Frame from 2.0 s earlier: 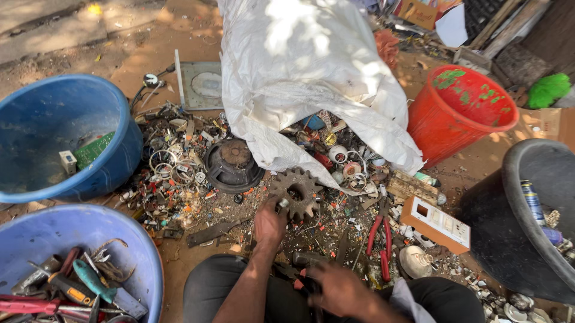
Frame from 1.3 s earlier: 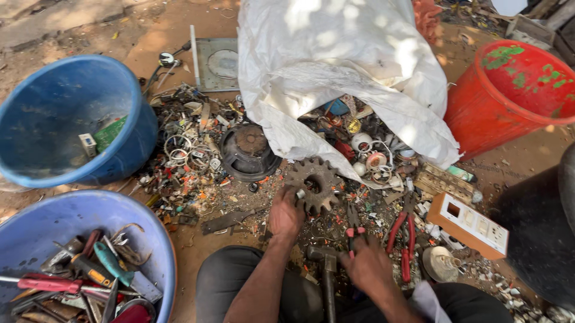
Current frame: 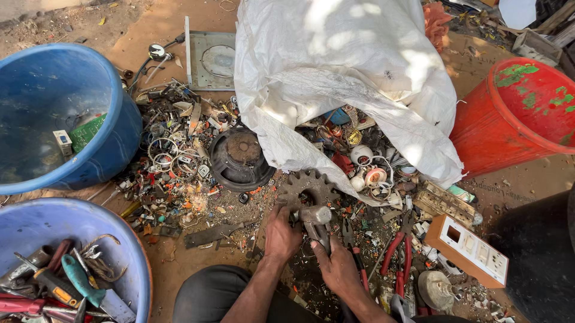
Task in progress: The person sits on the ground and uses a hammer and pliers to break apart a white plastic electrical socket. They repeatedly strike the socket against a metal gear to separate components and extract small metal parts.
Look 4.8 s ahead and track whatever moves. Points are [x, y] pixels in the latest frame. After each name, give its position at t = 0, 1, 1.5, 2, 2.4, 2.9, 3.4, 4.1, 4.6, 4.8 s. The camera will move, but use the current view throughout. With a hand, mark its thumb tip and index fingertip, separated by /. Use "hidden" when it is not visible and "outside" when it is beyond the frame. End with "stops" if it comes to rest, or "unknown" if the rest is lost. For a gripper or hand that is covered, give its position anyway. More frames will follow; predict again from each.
steel hammer: [320, 233] [330, 223] [335, 221] [333, 223] [323, 228] [330, 223] [333, 225] [344, 227] [341, 225] [340, 250]
left hand: [295, 223]/[296, 208] [295, 224]/[287, 197] [299, 222]/[287, 195] [297, 220]/[290, 206] [296, 220]/[293, 196] [300, 221]/[290, 197] [294, 216]/[294, 200] [292, 218]/[294, 206] [304, 223]/[297, 199] [308, 223]/[304, 207]
right hand: [314, 242]/[321, 241] [326, 232]/[329, 234] [330, 237]/[334, 237] [330, 234]/[331, 243] [322, 237]/[330, 236] [326, 235]/[330, 238] [331, 235]/[328, 241] [341, 239]/[337, 242] [340, 234]/[334, 243] [330, 258]/[331, 264]

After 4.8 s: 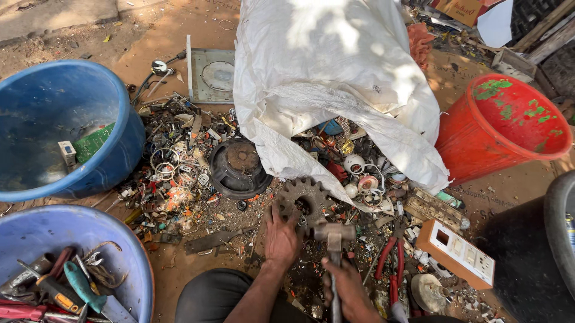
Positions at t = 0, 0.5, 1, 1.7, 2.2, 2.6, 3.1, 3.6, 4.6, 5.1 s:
steel hammer: [334, 253] [309, 285] [333, 249] [316, 227] [324, 228] [311, 292] [309, 292] [312, 295] [316, 305] [316, 305]
left hand: [302, 228]/[299, 212] [291, 230]/[292, 218] [286, 224]/[289, 211] [284, 227]/[289, 212] [288, 225]/[287, 212] [298, 228]/[288, 207] [290, 229]/[287, 213] [281, 219]/[286, 210] [315, 265]/[308, 240] [308, 254]/[300, 234]
right hand: [324, 261]/[326, 268] [301, 297]/[305, 306] [325, 266]/[334, 253] [314, 242]/[323, 230] [317, 239]/[322, 233] [305, 300]/[309, 308] [304, 322]/[318, 312] [320, 307]/[325, 291] outside [426, 219]/[433, 203]

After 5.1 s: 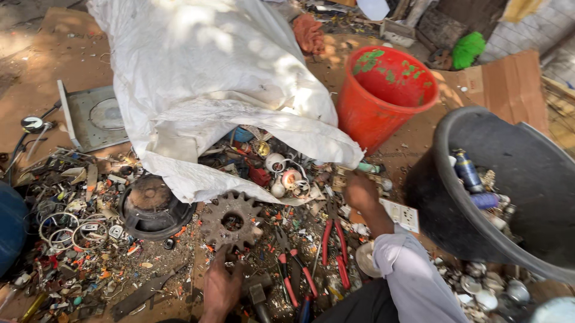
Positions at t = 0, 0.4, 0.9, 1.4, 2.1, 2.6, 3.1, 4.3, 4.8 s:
orange and white switch box: [394, 216] [394, 216] [380, 213] [274, 238] [249, 242] [249, 238] [264, 251] [290, 245] [290, 245]
dirty beige switch panel: [346, 182] [354, 175] [364, 188] stops
small off-white socket block: hidden hidden hidden [387, 220] [338, 213] [312, 215] stops
left hand: [239, 262]/[228, 244] [236, 261]/[230, 246] [241, 260]/[233, 245] [287, 279]/[264, 239] [255, 259]/[236, 244] [255, 256]/[234, 241] [264, 266]/[235, 236] outside outside
right hand: [345, 189]/[347, 173] [359, 192]/[362, 162] [370, 231]/[359, 185] [261, 241]/[287, 206] [348, 189]/[365, 196] [329, 189]/[339, 192] [326, 230]/[329, 224] [364, 296]/[374, 273] outside/[264, 314]

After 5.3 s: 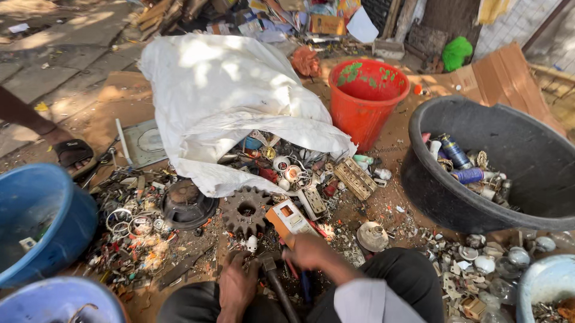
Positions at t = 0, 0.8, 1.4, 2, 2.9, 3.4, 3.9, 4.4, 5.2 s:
small red component with wire: [287, 254] [280, 239] [282, 245] [281, 249] [272, 243] [273, 241] [299, 214] [319, 208] [284, 242]
left hand: [255, 260]/[245, 253] [271, 248]/[267, 237] [275, 246]/[275, 255] [263, 234]/[270, 242] [259, 233]/[265, 243] [258, 234]/[267, 244] [260, 226]/[269, 239] [272, 250]/[271, 257] [270, 235]/[273, 233]
right hand: [286, 255]/[291, 246] [284, 233]/[288, 235] [286, 242]/[283, 253] [280, 255]/[280, 235] [274, 243]/[274, 241] [274, 242]/[273, 236] [297, 218]/[296, 211] [319, 200]/[317, 204] [283, 249]/[283, 238]

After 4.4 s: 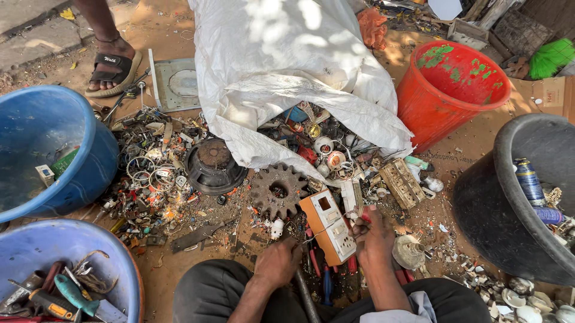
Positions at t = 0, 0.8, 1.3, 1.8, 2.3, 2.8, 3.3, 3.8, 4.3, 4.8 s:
pink and black handled pliers: [312, 251] [312, 251] [312, 251] [312, 251] [312, 251] [312, 251] [312, 251] [312, 251] [312, 251] [307, 266]
small red component with wire: [365, 217] [317, 245] [325, 242] [317, 243] [303, 226] [297, 216] [278, 205] [282, 204] [306, 236] [270, 220]
left hand: [300, 249]/[295, 255] [305, 236]/[307, 233] [326, 249]/[321, 257] [303, 243]/[304, 240] [289, 231]/[287, 234] [288, 225]/[287, 227] [272, 222]/[274, 217] [275, 223]/[278, 216] [306, 242]/[303, 231] [271, 223]/[269, 208]
right hand: [368, 209]/[363, 211] [312, 252]/[315, 239] [326, 242]/[327, 233] [310, 253]/[313, 228] [304, 240]/[308, 216] [311, 240]/[310, 236] [311, 246]/[317, 254] [329, 262]/[330, 263] [312, 249]/[314, 228] [313, 277]/[326, 261]

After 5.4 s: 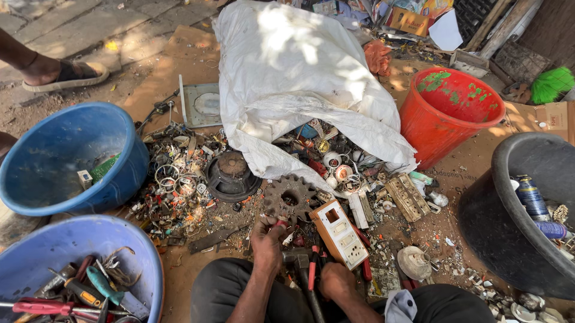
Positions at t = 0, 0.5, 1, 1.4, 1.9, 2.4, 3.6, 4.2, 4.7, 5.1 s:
pink and black handled pliers: [317, 260] [313, 254] [308, 238] [305, 230] [301, 235] [306, 238] [309, 236] [327, 253] [333, 257] [323, 254]
small red component with wire: [279, 225] [280, 221] [279, 227] [277, 229] [273, 230] [281, 231] [291, 235] [286, 237] [303, 255] [299, 243]
left hand: [280, 227]/[276, 220] [284, 233]/[280, 213] [286, 235]/[282, 217] [284, 239]/[277, 222] [283, 236]/[275, 221] [285, 237]/[284, 223] [295, 232]/[301, 229] [281, 221]/[292, 218] [306, 236]/[316, 236] [300, 231]/[305, 230]
right hand: [326, 284]/[327, 278] [337, 283]/[322, 262] [316, 281]/[313, 266] [317, 283]/[302, 251] [313, 284]/[301, 254] [313, 276]/[310, 262] [316, 270]/[301, 263] [332, 279]/[341, 280] [326, 245]/[319, 245] [328, 255]/[327, 261]

